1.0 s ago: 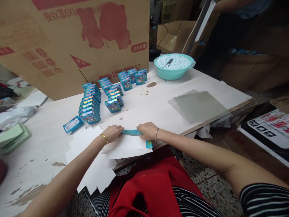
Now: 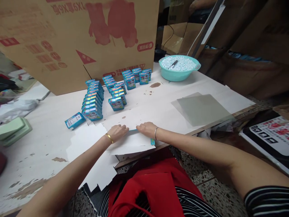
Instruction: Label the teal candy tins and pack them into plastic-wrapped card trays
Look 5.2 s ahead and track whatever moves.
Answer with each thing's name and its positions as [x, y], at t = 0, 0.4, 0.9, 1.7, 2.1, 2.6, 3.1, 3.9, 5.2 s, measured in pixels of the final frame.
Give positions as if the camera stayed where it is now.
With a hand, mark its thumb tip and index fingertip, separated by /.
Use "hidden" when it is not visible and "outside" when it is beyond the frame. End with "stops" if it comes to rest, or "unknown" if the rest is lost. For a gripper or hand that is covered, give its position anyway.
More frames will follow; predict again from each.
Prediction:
teal and white card tray: [132, 142] [133, 140] [130, 131] [137, 127] [136, 129] [138, 137] [143, 134] [141, 125] [142, 124]
left hand: [123, 131]/[124, 132] [130, 131]/[129, 131] [148, 148]/[147, 149] [149, 151]/[152, 152] [152, 150]/[153, 147] [143, 129]/[142, 128] [141, 124]/[142, 125] [137, 131]/[138, 129] [142, 133]/[137, 133]
right hand: [142, 129]/[140, 130] [142, 128]/[140, 129] [146, 132]/[143, 131] [151, 132]/[146, 125] [153, 139]/[147, 137] [155, 132]/[148, 130] [156, 122]/[151, 119] [153, 125]/[152, 121] [150, 131]/[152, 130]

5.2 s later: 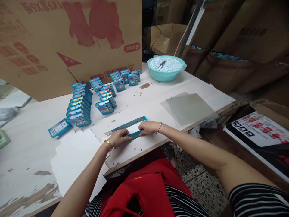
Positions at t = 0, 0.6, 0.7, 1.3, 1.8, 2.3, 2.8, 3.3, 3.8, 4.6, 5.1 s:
teal and white card tray: [132, 128] [131, 130] [132, 130] [134, 140] [136, 136] [133, 129] [131, 127] [132, 129] [133, 128] [135, 125] [130, 137]
left hand: [131, 138]/[127, 138] [135, 140]/[134, 139] [136, 141]/[135, 136] [120, 152]/[128, 149] [136, 151]/[136, 154] [136, 149]/[138, 142] [142, 147]/[141, 141] [140, 147]/[140, 148] [141, 149]/[143, 142] [145, 150]/[149, 149] [148, 155]/[151, 147]
right hand: [140, 135]/[143, 134] [142, 134]/[144, 133] [142, 133]/[144, 131] [136, 160]/[141, 151] [151, 151]/[144, 149] [146, 143]/[143, 138] [142, 145]/[141, 140] [144, 145]/[144, 144] [144, 146]/[144, 145] [147, 135]/[144, 130] [144, 134]/[140, 131]

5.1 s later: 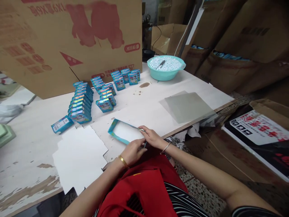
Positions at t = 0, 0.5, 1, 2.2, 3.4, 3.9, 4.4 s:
teal and white card tray: [127, 133] [132, 131] [125, 131] [126, 125] [128, 123] stops
bunch of three teal candy tins: [106, 103] [106, 103] [106, 103] [107, 101] [123, 104] stops
left hand: [144, 150]/[147, 143] [131, 139]/[129, 139] [116, 119]/[114, 105] [108, 106]/[107, 90] [109, 93]/[96, 80] [110, 94]/[107, 81] unknown
right hand: [141, 130]/[138, 128] [138, 123]/[138, 124] [139, 125]/[149, 116] [129, 125]/[130, 110] [129, 125]/[130, 109] [129, 125]/[129, 109] [132, 121]/[131, 110]

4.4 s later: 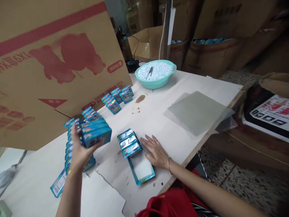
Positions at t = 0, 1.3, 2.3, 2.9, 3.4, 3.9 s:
bunch of three teal candy tins: hidden [135, 160] [136, 161] [140, 163] [134, 165] [134, 165]
clear plastic bag: hidden hidden [203, 114] [203, 114] [191, 107] [172, 144]
right hand: [145, 154]/[139, 140] [146, 161]/[140, 143] unknown

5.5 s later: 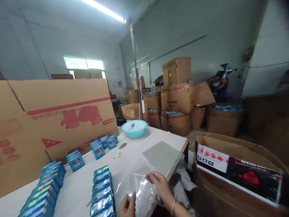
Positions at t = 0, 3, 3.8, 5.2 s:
teal and white card tray: [113, 194] outside outside outside
bunch of three teal candy tins: [102, 180] outside [111, 216] outside
bunch of three teal candy tins: [102, 204] outside outside outside
clear plastic bag: [137, 190] [128, 194] [133, 186] [119, 179]
left hand: [136, 191]/[132, 207] outside outside [99, 204]/[96, 215]
right hand: [148, 173]/[145, 179] outside [123, 199]/[116, 203] [121, 197]/[120, 201]

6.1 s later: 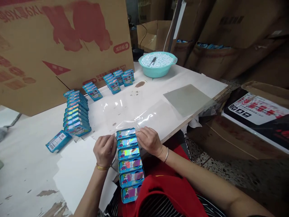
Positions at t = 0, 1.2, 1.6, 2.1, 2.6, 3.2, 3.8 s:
clear plastic bag: [131, 115] [134, 114] [129, 113] [129, 116] [131, 119] [134, 122] [137, 124]
left hand: [115, 137]/[116, 136] [114, 141]/[117, 137] [115, 140]/[116, 138] [116, 141]/[117, 141] [117, 141]/[117, 145] [113, 146]/[114, 149] [113, 152]/[114, 153]
right hand: [137, 132]/[137, 136] [136, 131]/[139, 133] [136, 130]/[136, 132] [136, 133]/[139, 136] [136, 134]/[138, 137] [134, 136]/[135, 138] [138, 142]/[139, 146]

